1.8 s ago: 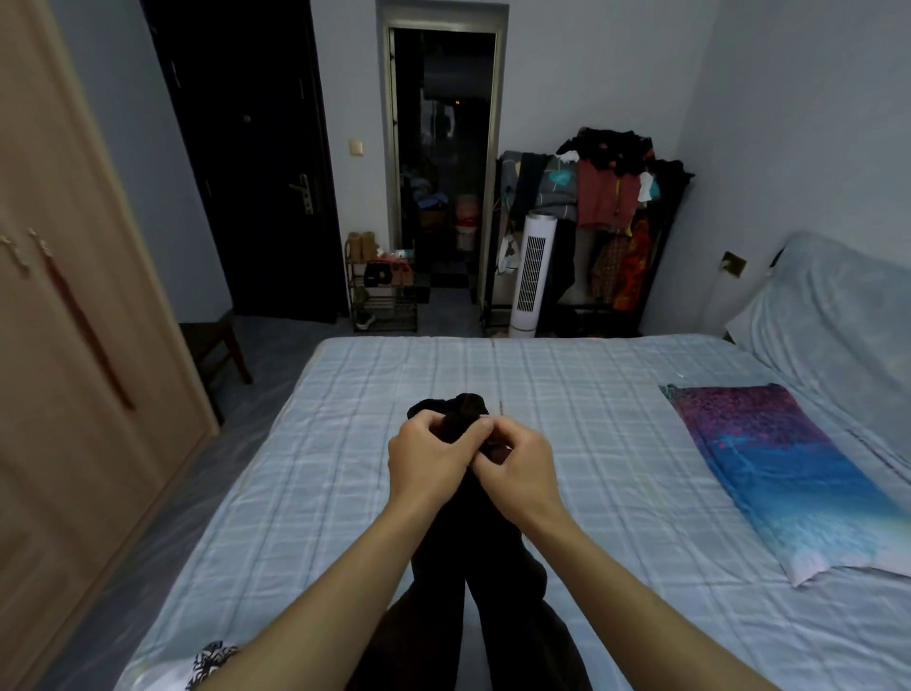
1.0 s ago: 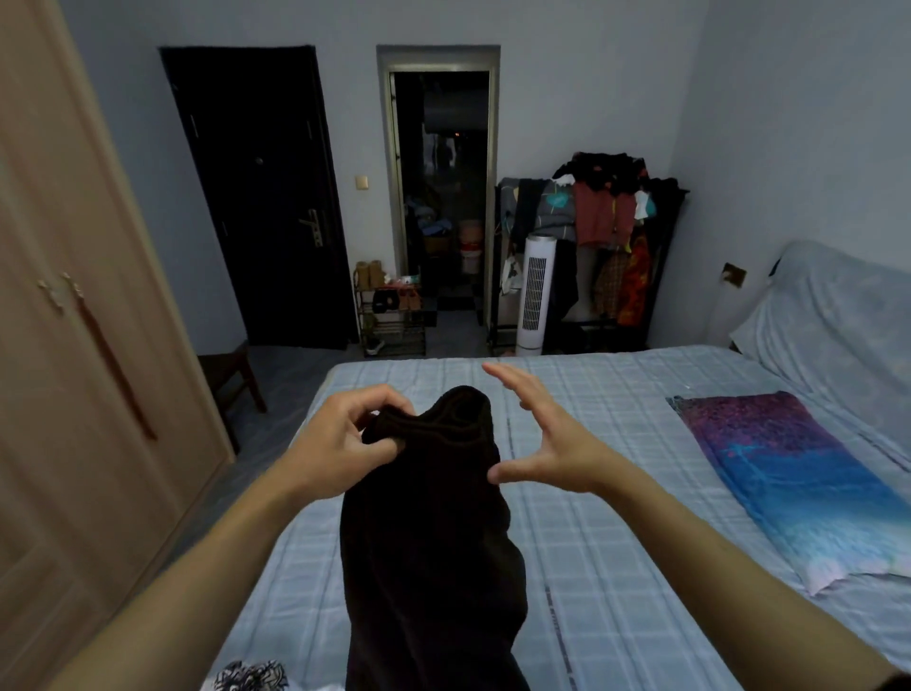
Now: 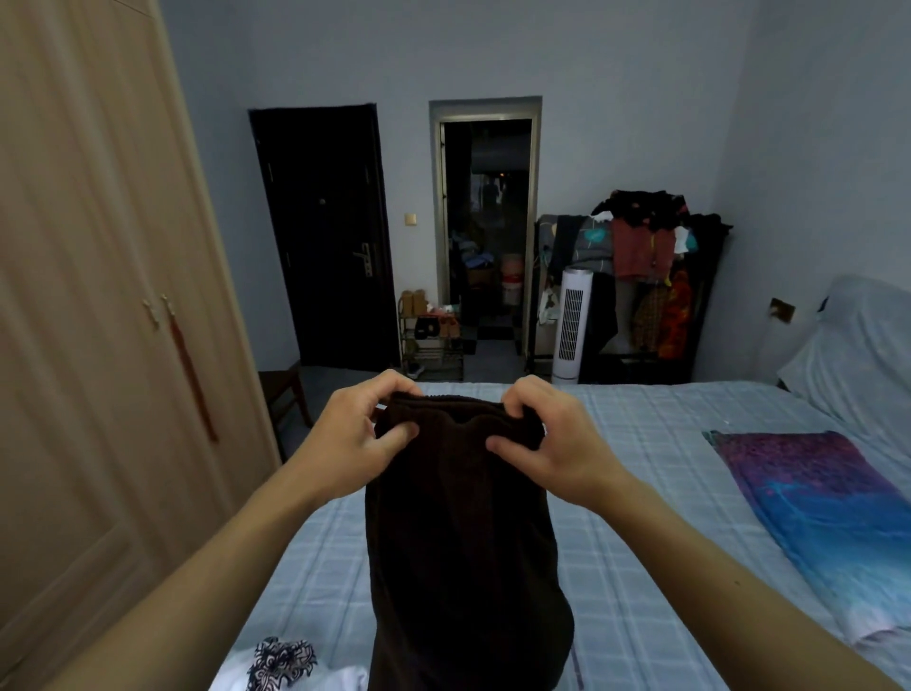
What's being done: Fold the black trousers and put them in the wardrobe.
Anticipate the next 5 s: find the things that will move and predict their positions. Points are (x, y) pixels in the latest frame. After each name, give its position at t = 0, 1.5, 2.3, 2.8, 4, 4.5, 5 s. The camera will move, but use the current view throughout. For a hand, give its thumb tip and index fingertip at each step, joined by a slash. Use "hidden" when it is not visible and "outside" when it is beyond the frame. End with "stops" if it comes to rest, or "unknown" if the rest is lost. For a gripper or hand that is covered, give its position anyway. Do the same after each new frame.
black trousers: (464, 556) hidden outside hidden (485, 458) (476, 509) (475, 578)

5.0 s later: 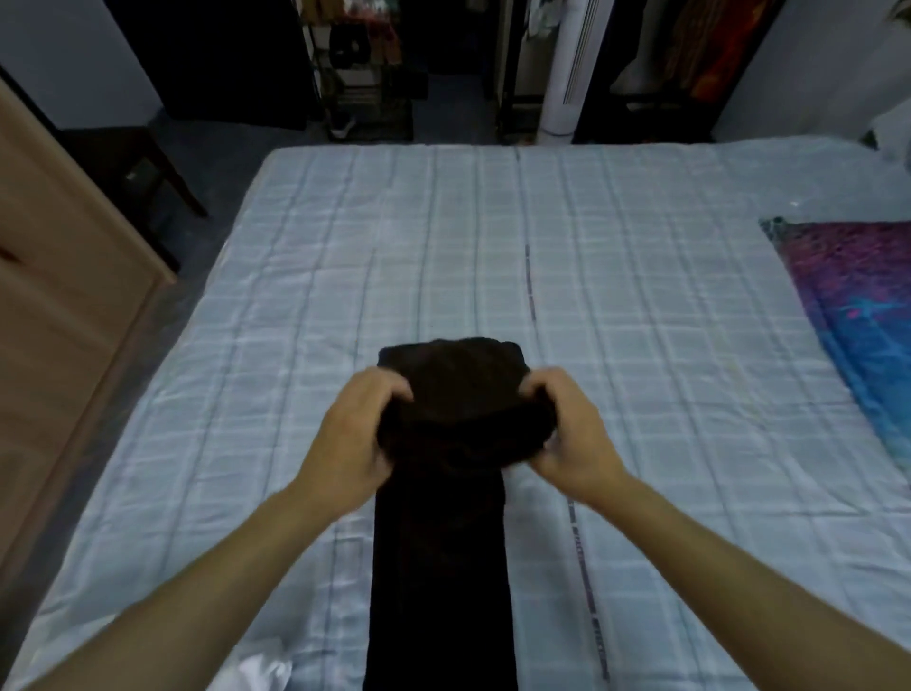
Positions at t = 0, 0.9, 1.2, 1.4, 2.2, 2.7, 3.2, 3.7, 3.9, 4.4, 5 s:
black trousers: (444, 492) (449, 524) (454, 525) (454, 525) (454, 525) (454, 525) (454, 525) (453, 497) (450, 501) (454, 568) (455, 635)
left hand: (393, 429)/(410, 398) (383, 651)/(398, 649) (443, 501)/(439, 468) (434, 512)/(433, 476) (442, 586)/(433, 538) (438, 450)/(428, 409) (445, 425)/(436, 386) (436, 433)/(440, 385) (435, 426)/(435, 393) (424, 527)/(435, 486) outside
right hand: (516, 432)/(520, 394) (512, 620)/(494, 609) (453, 507)/(454, 473) (450, 509)/(453, 468) (456, 591)/(470, 542) (458, 443)/(468, 404) (458, 416)/(466, 382) (462, 430)/(461, 378) (459, 427)/(471, 387) (500, 521)/(494, 490) outside

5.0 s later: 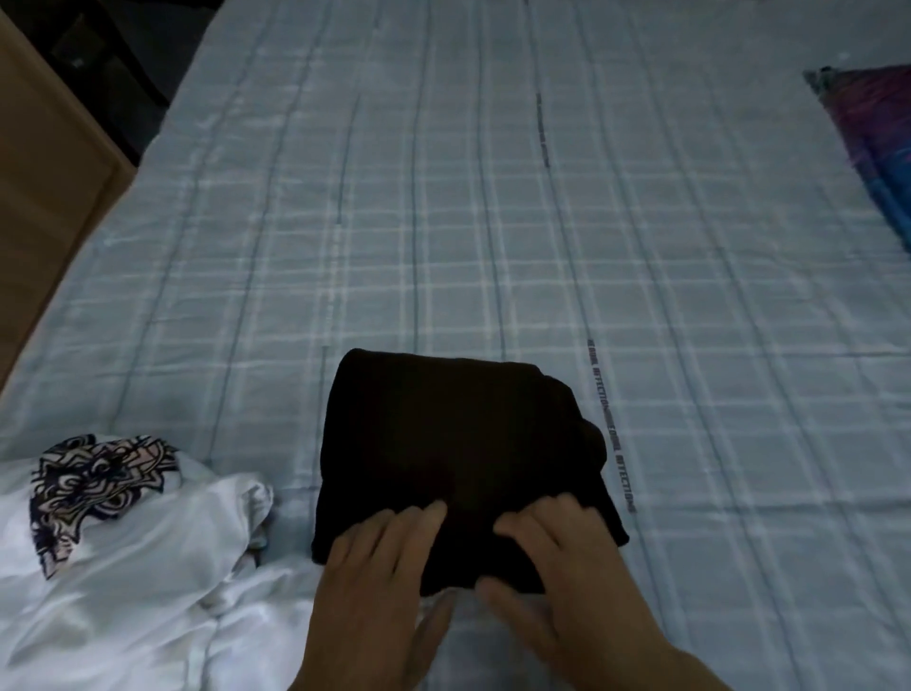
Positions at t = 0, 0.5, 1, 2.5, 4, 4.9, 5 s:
black trousers: (463, 467) (454, 457) (454, 457) (452, 449) hidden hidden hidden
left hand: (452, 597)/(443, 508) (429, 423)/(420, 371) (437, 425)/(423, 372) (450, 471)/(410, 373) unknown
right hand: (478, 589)/(492, 528) (451, 444)/(464, 382) (449, 429)/(456, 374) (467, 478)/(501, 379) unknown

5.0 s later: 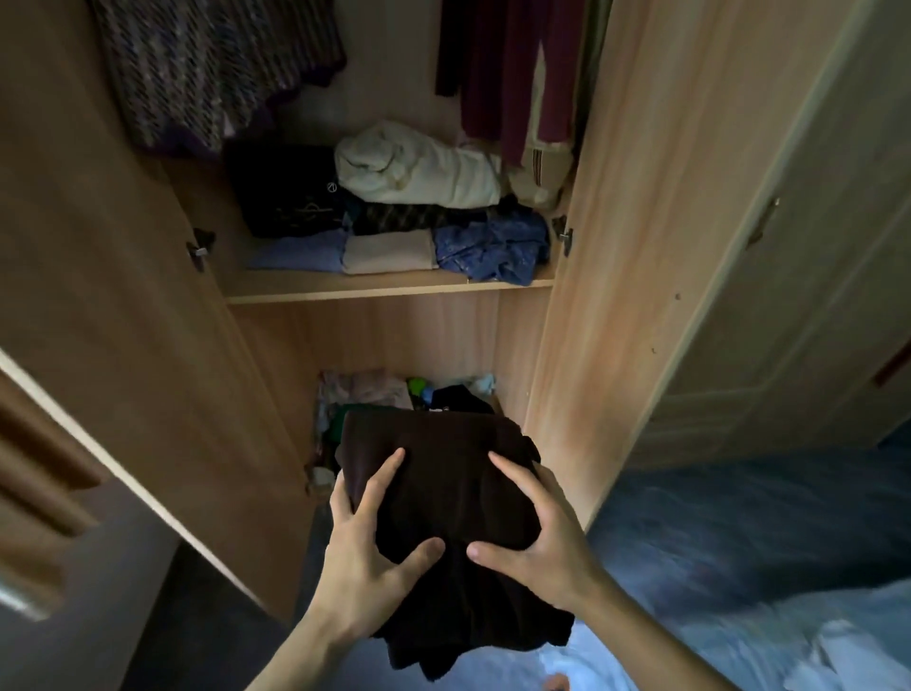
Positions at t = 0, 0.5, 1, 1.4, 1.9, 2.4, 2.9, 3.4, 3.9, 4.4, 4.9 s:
black trousers: (446, 530) (418, 396) (412, 366) (421, 399) (429, 417) (450, 430) stops
left hand: (445, 546)/(402, 450) (408, 388)/(376, 329) (400, 350)/(378, 305) (416, 391)/(397, 356) (427, 415)/(416, 389) (441, 421)/(433, 407) (443, 417)/(434, 404) (442, 420)/(435, 407) (438, 419)/(430, 411) (412, 374)/(404, 374) (462, 358)/(455, 355)
right hand: (468, 550)/(494, 452) (423, 389)/(442, 333) (410, 353)/(430, 314) (426, 392)/(437, 361) (435, 413)/(443, 389) (453, 421)/(463, 405) (454, 416)/(461, 401) (455, 417)/(462, 402) (453, 418)/(462, 406) (432, 363)/(444, 351) (483, 388)/(500, 365)

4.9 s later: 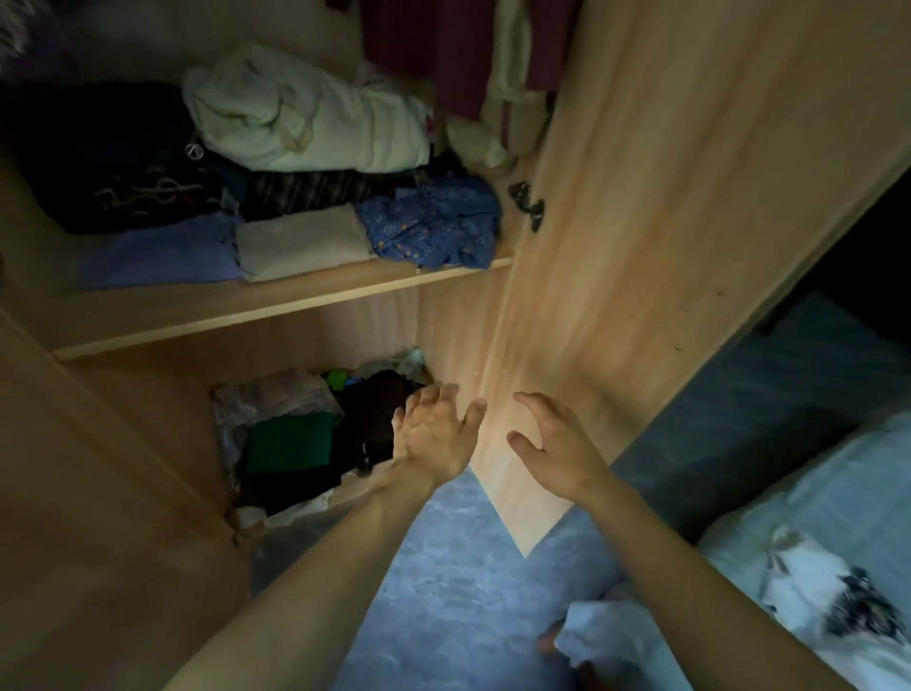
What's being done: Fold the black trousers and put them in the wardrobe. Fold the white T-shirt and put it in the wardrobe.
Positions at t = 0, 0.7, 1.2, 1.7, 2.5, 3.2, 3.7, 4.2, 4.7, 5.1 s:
white printed T-shirt: (833, 606) (833, 606) (833, 606) (833, 606) (833, 606) (833, 606) (855, 653) outside outside outside
left hand: (478, 398)/(456, 388) outside outside outside outside outside outside outside outside outside
right hand: (509, 429)/(517, 391) outside outside outside outside outside outside outside outside outside

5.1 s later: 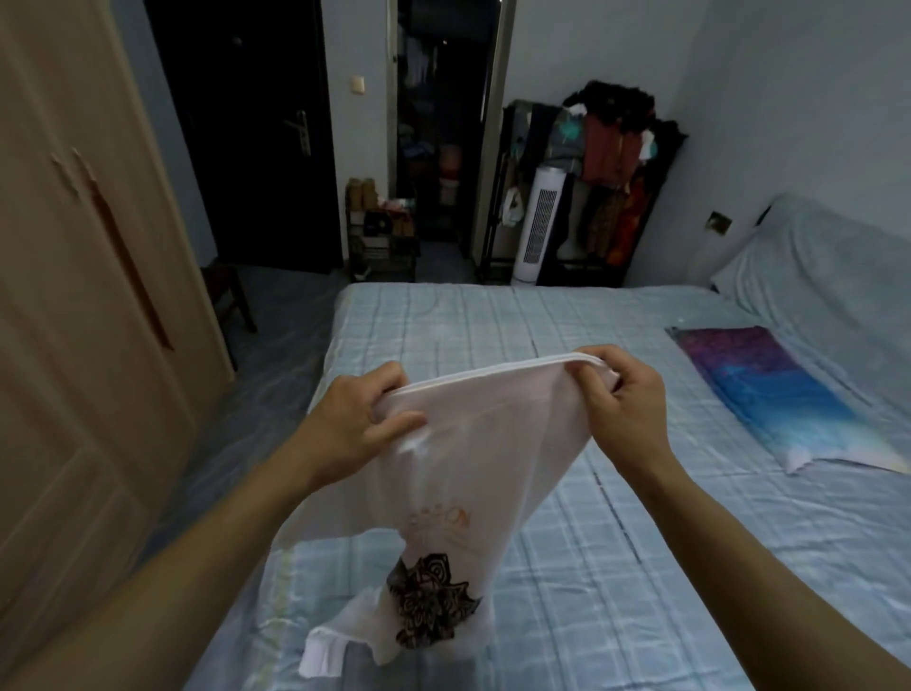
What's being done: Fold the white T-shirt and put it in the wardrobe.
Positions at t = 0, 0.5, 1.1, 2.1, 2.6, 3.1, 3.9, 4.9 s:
white printed T-shirt: (448, 513) (497, 514) (557, 485) (557, 477) (500, 482) (509, 542) (512, 526) (507, 491)
left hand: (426, 416)/(401, 411) (379, 434)/(386, 426) (399, 346)/(407, 345) (410, 270)/(408, 267) (393, 311)/(389, 307) (534, 408)/(533, 417) (490, 384)/(500, 374) (481, 346)/(469, 344)
right hand: (579, 363)/(567, 364) (660, 332)/(650, 331) (803, 270)/(801, 267) (795, 274)/(796, 273) (647, 320)/(656, 331) (538, 409)/(538, 419) (553, 402)/(540, 391) (606, 354)/(601, 341)

